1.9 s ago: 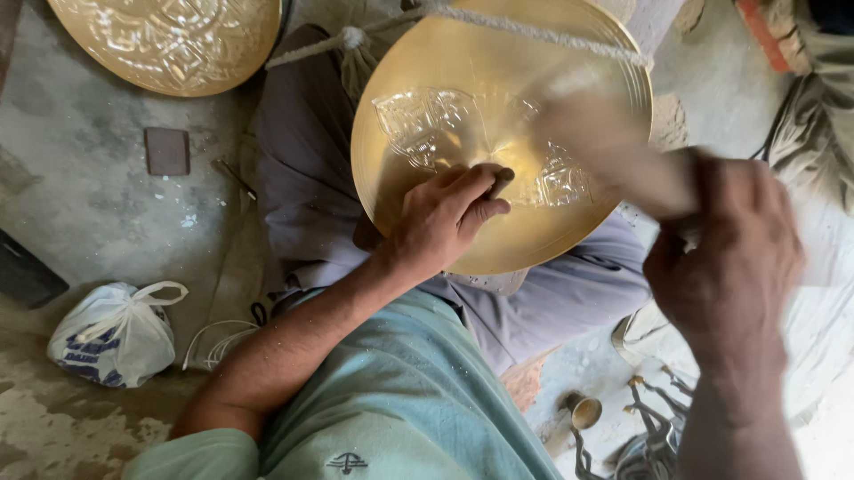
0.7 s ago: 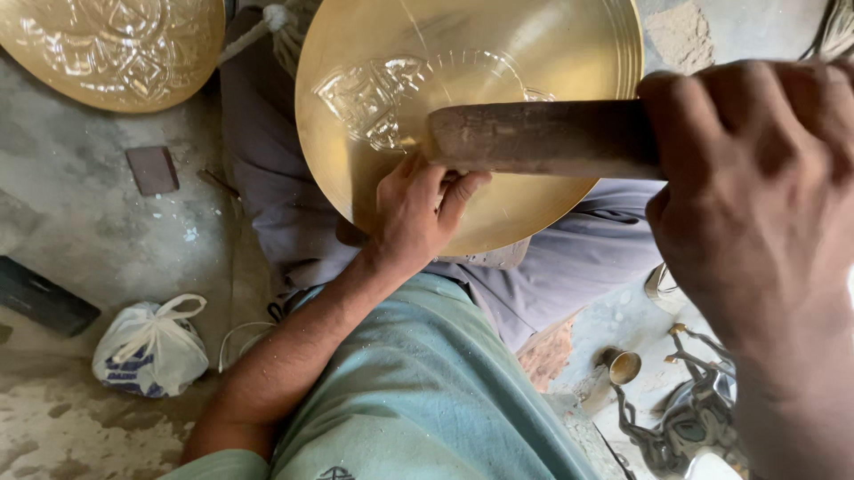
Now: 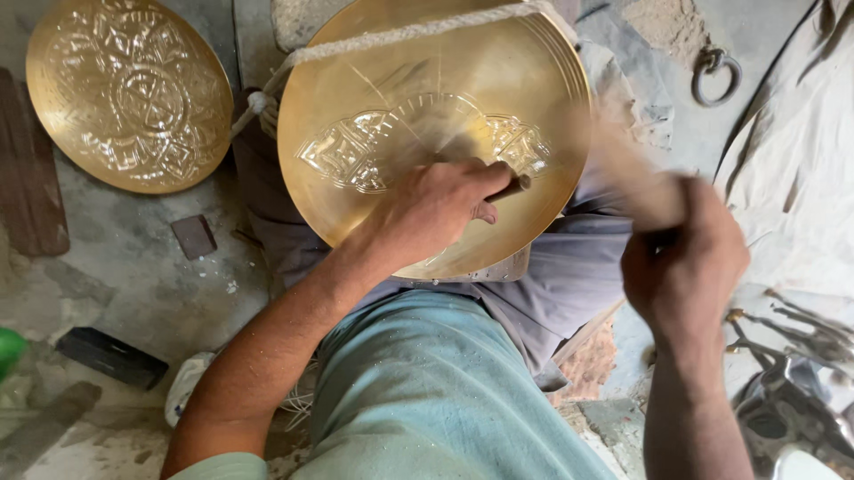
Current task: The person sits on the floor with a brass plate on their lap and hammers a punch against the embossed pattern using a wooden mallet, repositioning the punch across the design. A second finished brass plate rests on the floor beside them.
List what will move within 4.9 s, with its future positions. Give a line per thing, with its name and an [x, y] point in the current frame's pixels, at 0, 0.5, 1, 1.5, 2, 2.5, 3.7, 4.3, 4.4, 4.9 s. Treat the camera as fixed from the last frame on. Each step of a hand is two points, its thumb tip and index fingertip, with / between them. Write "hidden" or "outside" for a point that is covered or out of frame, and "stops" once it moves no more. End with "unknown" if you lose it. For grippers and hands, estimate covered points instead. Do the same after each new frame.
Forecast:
wooden mallet stick: [647, 197] [693, 255] [616, 308] [607, 336] [624, 342] [633, 331] [815, 119] [748, 118] [740, 151] [735, 150]
dark metal punch: [507, 188] [285, 187] hidden hidden hidden hidden hidden hidden hidden hidden
slim metal punch: [248, 239] [248, 239] [248, 239] [235, 251] [227, 246] [264, 222] [468, 153] [467, 158] stops
left hand: [495, 212]/[503, 184] [328, 183]/[310, 177] [261, 339]/[255, 312] [173, 313]/[154, 315] [163, 336]/[158, 330] [222, 353]/[211, 324] [515, 179]/[504, 155] stops
right hand: [664, 212]/[668, 182] [633, 271]/[662, 263] [583, 303]/[597, 301] [577, 333]/[594, 326] [590, 336]/[609, 326] [604, 327]/[626, 314] [761, 170]/[853, 86] [768, 152]/[805, 72] [736, 136]/[734, 96] [736, 135]/[720, 115]

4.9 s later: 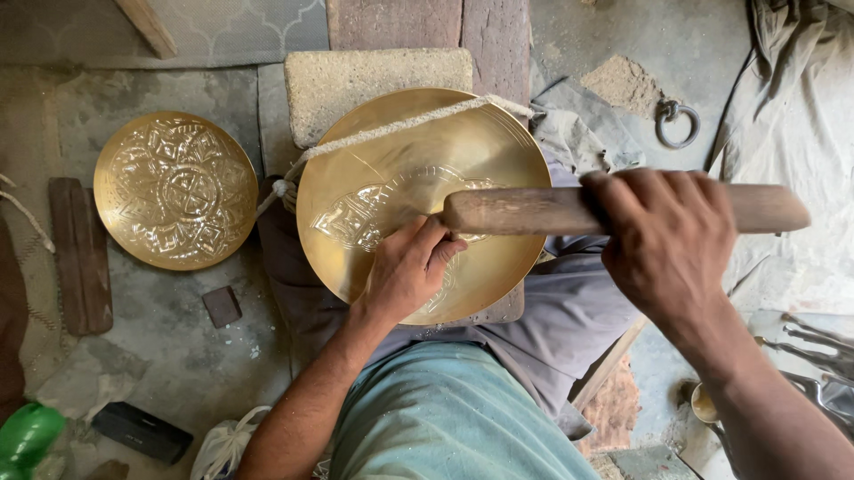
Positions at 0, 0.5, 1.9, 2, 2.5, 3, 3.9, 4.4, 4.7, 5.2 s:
wooden mallet stick: [614, 209] [610, 209] [630, 198] [604, 214] [616, 243] [637, 231] [543, 270] [555, 242] [540, 250] [548, 235]
slim metal punch: [442, 224] [444, 224] [455, 230] [456, 230] [457, 233] [453, 235] [458, 251] [466, 243] stops
left hand: [462, 243]/[453, 227] [464, 242]/[454, 224] [466, 245]/[459, 225] [467, 245]/[458, 225] [467, 246]/[461, 229] [461, 255]/[456, 229] [473, 263]/[464, 248] stops
right hand: [613, 198]/[596, 185] [628, 213]/[595, 181] [614, 224]/[616, 185] [632, 228]/[606, 191] [627, 236]/[617, 213] [598, 261]/[640, 260] [575, 292]/[584, 269] [560, 278]/[590, 242] [565, 283]/[583, 244] [562, 271]/[586, 235]

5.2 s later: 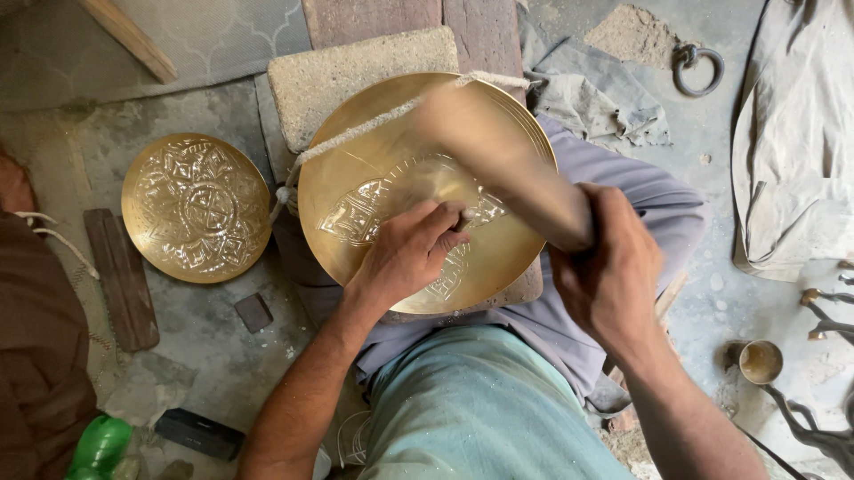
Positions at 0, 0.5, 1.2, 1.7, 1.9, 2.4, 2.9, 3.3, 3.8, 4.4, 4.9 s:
wooden mallet stick: [540, 197] [524, 215] [584, 203] [550, 185] [534, 181] [520, 189] [530, 197] [516, 187] [532, 176] [532, 173] [518, 195]
slim metal punch: [462, 217] [459, 222] [407, 218] [443, 219] [445, 217] [446, 221] [446, 224] [449, 225] stops
left hand: [467, 236]/[458, 217] [464, 237]/[458, 220] [432, 229]/[420, 212] [465, 231]/[449, 217] [465, 230]/[450, 219] [463, 230]/[448, 223] [465, 235]/[451, 228] stops
right hand: [560, 233]/[579, 193] [559, 245]/[561, 206] [564, 254]/[594, 233] [559, 232]/[585, 179] [552, 218]/[576, 165] [562, 218]/[562, 162] [578, 214]/[565, 159] [549, 213]/[542, 167] [562, 206]/[559, 162] [566, 202]/[564, 162] [569, 208]/[551, 167]

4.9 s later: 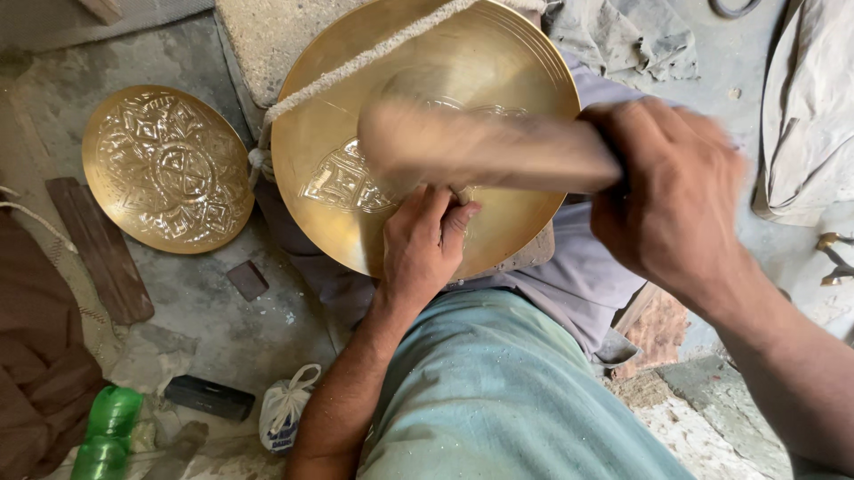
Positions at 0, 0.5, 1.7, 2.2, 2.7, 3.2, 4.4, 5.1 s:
wooden mallet stick: [547, 153] [547, 153] [563, 176] [547, 165] [577, 193] [573, 230] [548, 192] [579, 139]
slim metal punch: [460, 196] [463, 194] [452, 217] [460, 204] [441, 231] [424, 237] [442, 215] [448, 200]
left hand: [477, 205]/[463, 192] [479, 210]/[465, 196] [482, 215]/[468, 208] [480, 216]/[467, 207] [477, 218]/[465, 214] [455, 216]/[444, 203] [467, 211]/[449, 206] [465, 215]/[451, 199]
right hand: [611, 168]/[593, 116] [606, 186]/[599, 134] [606, 186]/[590, 143] [593, 201]/[593, 146] [607, 198]/[596, 166] [612, 258]/[604, 201] [600, 190]/[584, 169] [571, 185]/[603, 150]

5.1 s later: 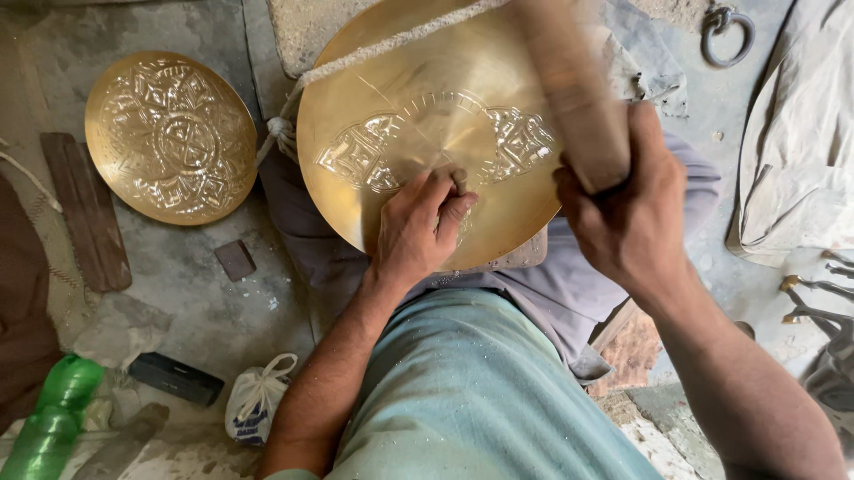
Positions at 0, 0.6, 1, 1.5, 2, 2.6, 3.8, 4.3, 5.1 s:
wooden mallet stick: [587, 127] [536, 169] [539, 139] [532, 146] [590, 129] [548, 183] [605, 154] [540, 160] [552, 171]
slim metal punch: [456, 181] [454, 195] [460, 183] [460, 183] [461, 186] [467, 199] [453, 194] [453, 186] [440, 196]
right hand: [575, 168]/[607, 138] [584, 174]/[573, 143] [575, 178]/[578, 136] [574, 179]/[578, 140] [573, 177]/[602, 148] [598, 197]/[591, 167] [570, 202]/[607, 159] [577, 181]/[580, 145] [584, 163]/[577, 147]

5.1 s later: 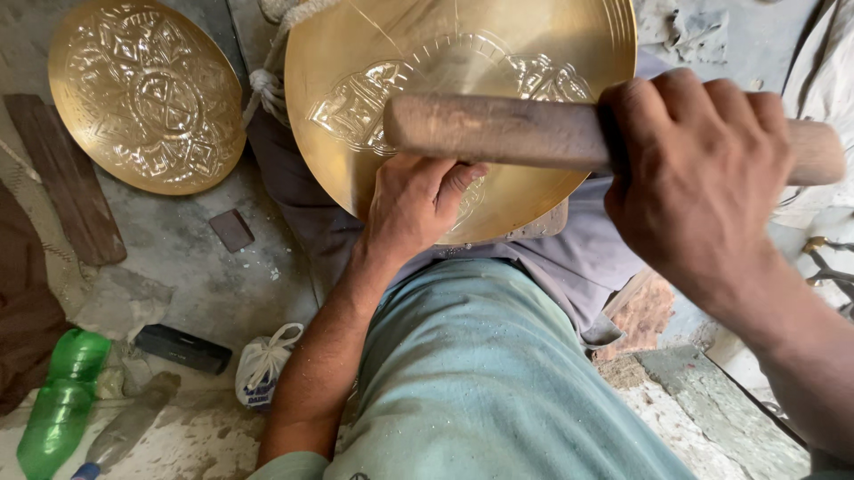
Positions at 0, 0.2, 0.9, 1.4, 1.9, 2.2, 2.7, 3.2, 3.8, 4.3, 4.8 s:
wooden mallet stick: [594, 136] [583, 101] [624, 56] [546, 87] [552, 103] [573, 112] [571, 133] [612, 106] [571, 115] [568, 100] [538, 93]
slim metal punch: [456, 167] [448, 141] [465, 138] [466, 138] [468, 140] [470, 145] [470, 154] [447, 140] [455, 148] [403, 148] [411, 171]
left hand: [481, 166]/[470, 155] [472, 159]/[459, 140] [478, 156]/[467, 135] [479, 157]/[466, 141] [481, 156]/[471, 137] [482, 157]/[471, 143] [480, 163]/[475, 150] [476, 151]/[456, 131] [473, 157]/[458, 144] [435, 143]/[417, 142] [439, 159]/[423, 168]
right hand: [635, 126]/[628, 106] [626, 136]/[634, 78] [585, 120]/[624, 58] [594, 129]/[598, 70] [605, 140]/[610, 74] [603, 149]/[620, 106] [624, 160]/[631, 122] [615, 149]/[651, 101] [620, 130]/[619, 85] [619, 119]/[619, 65] [548, 77]/[540, 56]

